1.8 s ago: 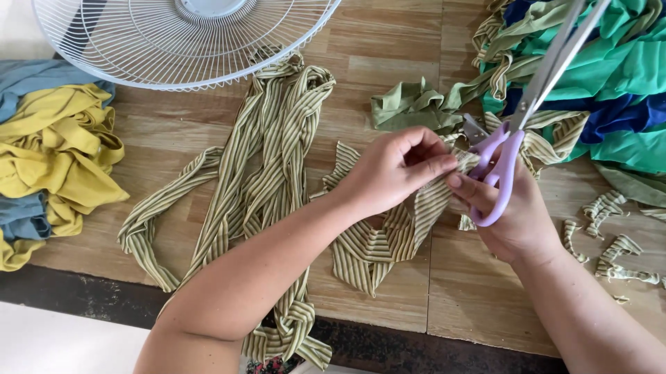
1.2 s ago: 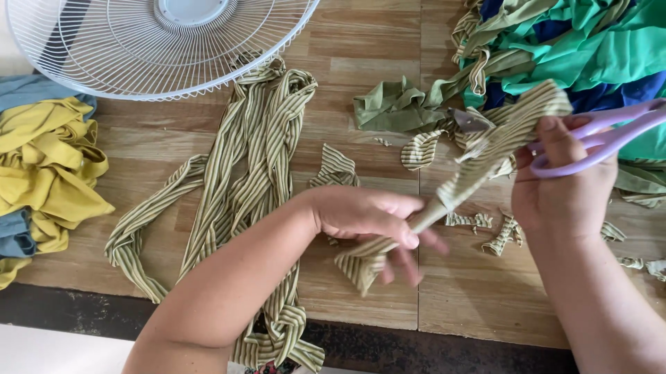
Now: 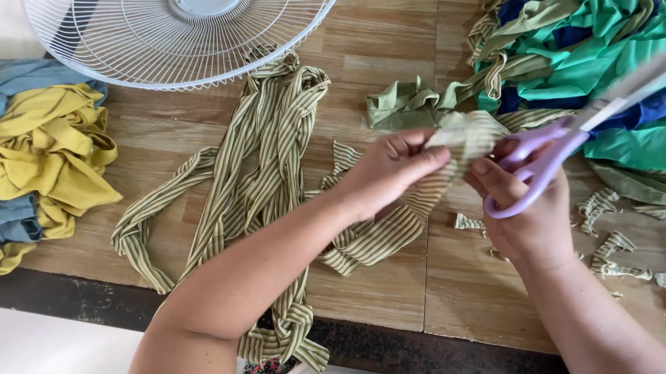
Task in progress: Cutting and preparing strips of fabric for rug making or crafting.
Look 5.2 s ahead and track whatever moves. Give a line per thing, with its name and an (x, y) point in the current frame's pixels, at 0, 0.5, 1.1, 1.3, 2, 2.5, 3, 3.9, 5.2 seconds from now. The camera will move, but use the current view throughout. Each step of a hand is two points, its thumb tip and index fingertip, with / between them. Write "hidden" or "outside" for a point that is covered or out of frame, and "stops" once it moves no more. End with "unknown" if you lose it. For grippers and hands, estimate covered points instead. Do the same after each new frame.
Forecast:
purple-handled scissors: (572, 131) (422, 181) (561, 148) (573, 145) (530, 119) (547, 139) (422, 184) (422, 185) (430, 184)
long olive striped fabric strip: (427, 192) (354, 168) (418, 185) (441, 179) (364, 196) (414, 173) (347, 162) (347, 167) (343, 175)
left hand: (443, 158)/(459, 146) (354, 87)/(355, 44) (429, 170)/(439, 140) (448, 192)/(461, 139) (388, 110)/(407, 119) (433, 190)/(403, 182) (370, 95)/(376, 81) (381, 107)/(384, 84) (379, 100)/(364, 117)
right hand: (486, 173)/(506, 150) (434, 215)/(407, 225) (497, 166)/(501, 159) (491, 167)/(497, 157) (493, 158)/(496, 143) (472, 185)/(487, 160) (423, 227)/(412, 218) (414, 230)/(419, 225) (432, 225)/(427, 218)

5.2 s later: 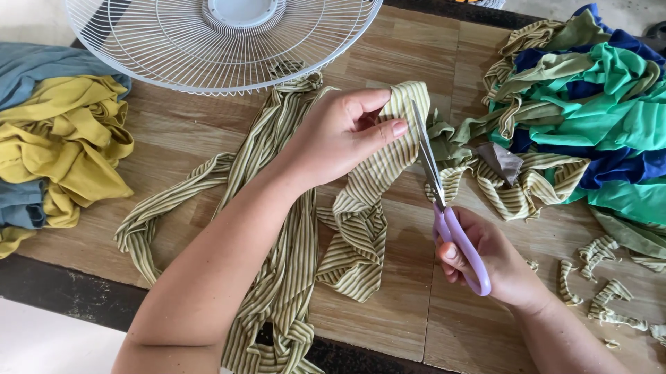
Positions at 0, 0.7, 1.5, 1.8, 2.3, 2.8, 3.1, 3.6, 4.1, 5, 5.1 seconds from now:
purple-handled scissors: (442, 208) (439, 215) (442, 216) (445, 227) (455, 215) (462, 201) (458, 207) (456, 212) (457, 219) (465, 229) (465, 227)
long olive striped fabric strip: (362, 192) (356, 188) (357, 193) (352, 204) (351, 203) (349, 192) (346, 189) (340, 186) (341, 188) (342, 202) (341, 202)
left hand: (405, 124)/(388, 138) (390, 129)/(405, 107) (392, 161)/(405, 124) (381, 181)/(388, 152) (384, 187)/(405, 148) (398, 142)/(398, 131) (400, 129)/(400, 132) (394, 125)/(398, 124) (397, 149)/(400, 154) (398, 177)/(363, 190) (398, 177)/(374, 192)
right hand: (442, 249)/(436, 241) (441, 261)/(442, 253) (446, 260)/(453, 255) (453, 269)/(455, 258) (462, 256)/(462, 248) (467, 243)/(461, 237) (467, 251)/(456, 244) (457, 256)/(457, 244) (460, 263)/(463, 247) (470, 270)/(478, 254) (470, 267)/(479, 252)

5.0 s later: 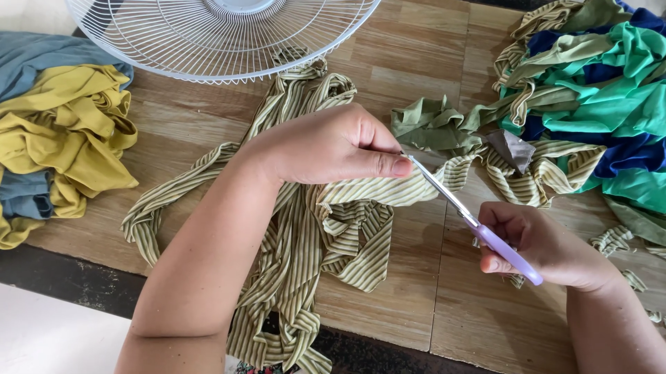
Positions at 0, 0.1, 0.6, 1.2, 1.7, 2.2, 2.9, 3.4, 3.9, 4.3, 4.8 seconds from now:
purple-handled scissors: (475, 225) (474, 224) (473, 210) (421, 185) (558, 142) (394, 158) (483, 133) (362, 169) (482, 135) (577, 152) (610, 162)
long olive striped fabric strip: (346, 199) (345, 200) (349, 203) (339, 199) (333, 215) (312, 215) (311, 223) (328, 229) (356, 261) (382, 257) (413, 253)
thin striped fabric trimming: (440, 179) (440, 179) (440, 179) (404, 230) (507, 227) (512, 227) (518, 227) stops
tapered striped fabric scrap: hidden hidden hidden (367, 170) (367, 170) (367, 170) (479, 206) (516, 257) stops
left hand: (404, 173)/(368, 187) (405, 173)/(379, 189) (406, 177)/(401, 187) (305, 22)/(328, 21) (272, 16)/(280, 15) outside outside (203, 10)/(202, 3) (360, 48)/(356, 41) (458, 208)/(448, 193) (473, 185)/(493, 145)
right hand: (479, 268)/(488, 251) (479, 265)/(488, 249) (477, 255)/(479, 241) (405, 224)/(438, 200) (562, 165)/(579, 162) (403, 190)/(413, 171) (492, 153)/(532, 145) (360, 194)/(385, 182) (439, 183)/(451, 171) (505, 189)/(512, 177) (530, 191)/(555, 177)

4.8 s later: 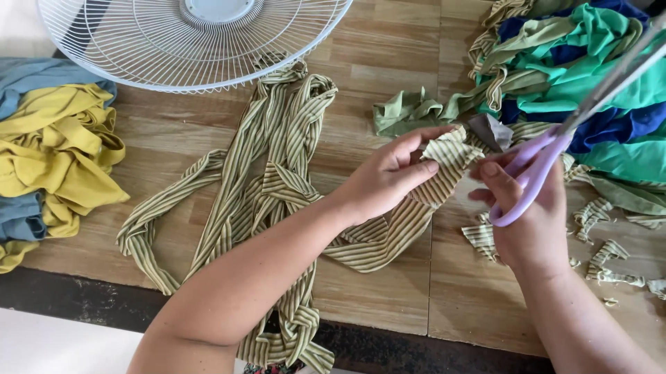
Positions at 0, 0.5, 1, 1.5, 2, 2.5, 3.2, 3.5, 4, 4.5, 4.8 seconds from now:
purple-handled scissors: (560, 134) (576, 123) (598, 126) (537, 121) (525, 135) (553, 132) (407, 183) (411, 182) (422, 177) (418, 183) (414, 187)
long olive striped fabric strip: (387, 241) (398, 238) (410, 240) (406, 231) (402, 224) (404, 228) (353, 190) (357, 194) (367, 189) (363, 190) (353, 189)
left hand: (436, 169)/(452, 129) (440, 208)/(462, 178) (466, 203)/(467, 185) (439, 162)/(453, 154) (433, 155)/(445, 140) (439, 174)/(441, 178) (376, 105)/(370, 71) (391, 126)/(386, 79) (387, 106)/(384, 68) (374, 97)/(374, 56) (375, 97)/(375, 68)
right hand: (491, 169)/(513, 154) (495, 173)/(510, 147) (506, 167)/(525, 146) (490, 169)/(487, 155) (468, 186)/(488, 162) (480, 171)/(492, 160) (414, 220)/(395, 218) (408, 221)/(400, 219) (424, 210)/(406, 214) (411, 219)/(412, 230) (409, 231)/(411, 232)

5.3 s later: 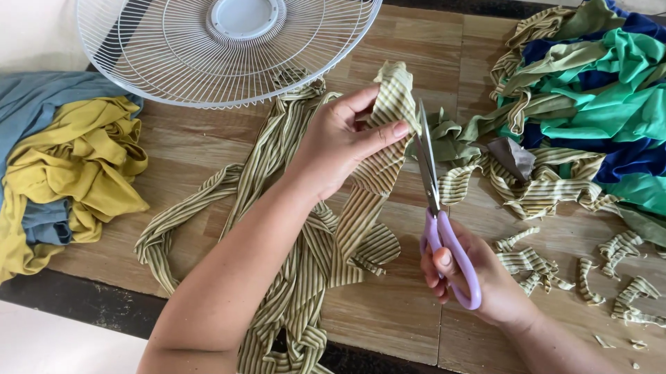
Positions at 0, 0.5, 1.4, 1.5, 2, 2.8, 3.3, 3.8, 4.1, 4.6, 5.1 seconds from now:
purple-handled scissors: (435, 213) (436, 214) (442, 223) (442, 225) (455, 208) (448, 219) (444, 231) (442, 233) (445, 235) (444, 240) (412, 170)
long olive striped fabric strip: (361, 208) (355, 207) (339, 216) (338, 220) (338, 207) (319, 198) (321, 204) (323, 211) (323, 215) (326, 219) (300, 199)
wide striped fabric offcut: hidden hidden hidden hidden hidden hidden hidden (389, 194) (367, 233) stops
left hand: (401, 129)/(396, 90) (391, 134)/(403, 102) (388, 180)/(404, 152) (391, 174)/(404, 153) (395, 132)/(394, 137) (388, 143)/(390, 151) (380, 169)/(379, 172) (377, 176)/(360, 187) (373, 185)/(363, 192) (374, 198)/(367, 198) (339, 142)/(347, 149)
right hand: (435, 251)/(425, 255) (435, 257)/(430, 256) (449, 269)/(448, 253) (457, 284)/(447, 253) (458, 246)/(450, 243) (453, 268)/(447, 248) (458, 280)/(444, 252) (451, 274)/(453, 255) (453, 277)/(457, 259) (457, 280)/(461, 263) (393, 229)/(401, 191)

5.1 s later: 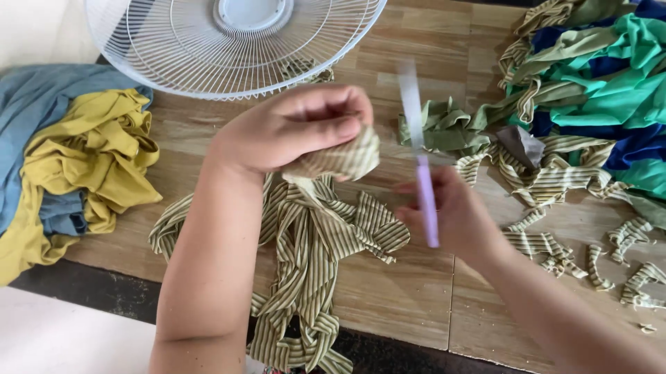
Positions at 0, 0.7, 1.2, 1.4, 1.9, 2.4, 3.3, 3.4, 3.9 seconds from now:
purple-handled scissors: (423, 161) (589, 178) (457, 177) (529, 140) (538, 144) (545, 153) (551, 152) (547, 152) (577, 146)
long olive striped fabric strip: (312, 187) (310, 201) (353, 229) (383, 201) (419, 198) (428, 202) (432, 204) (432, 209) (440, 188)
wide striped fabric offcut: (379, 218) (534, 238) (601, 225) stops
left hand: (352, 130)/(359, 137) (341, 138)/(352, 144) (391, 215)/(381, 208) (440, 155)/(439, 151) (456, 164)/(461, 152) (466, 189)/(480, 160) (475, 184)/(493, 148) (470, 180)/(485, 167) (478, 191)/(484, 169)
right hand: (403, 220)/(412, 182) (561, 232)/(577, 205) (449, 213)/(464, 206) (472, 198)/(477, 167) (474, 188)/(495, 172) (478, 192)/(500, 170) (484, 187)/(515, 169) (482, 188)/(515, 169) (494, 184)/(518, 166)

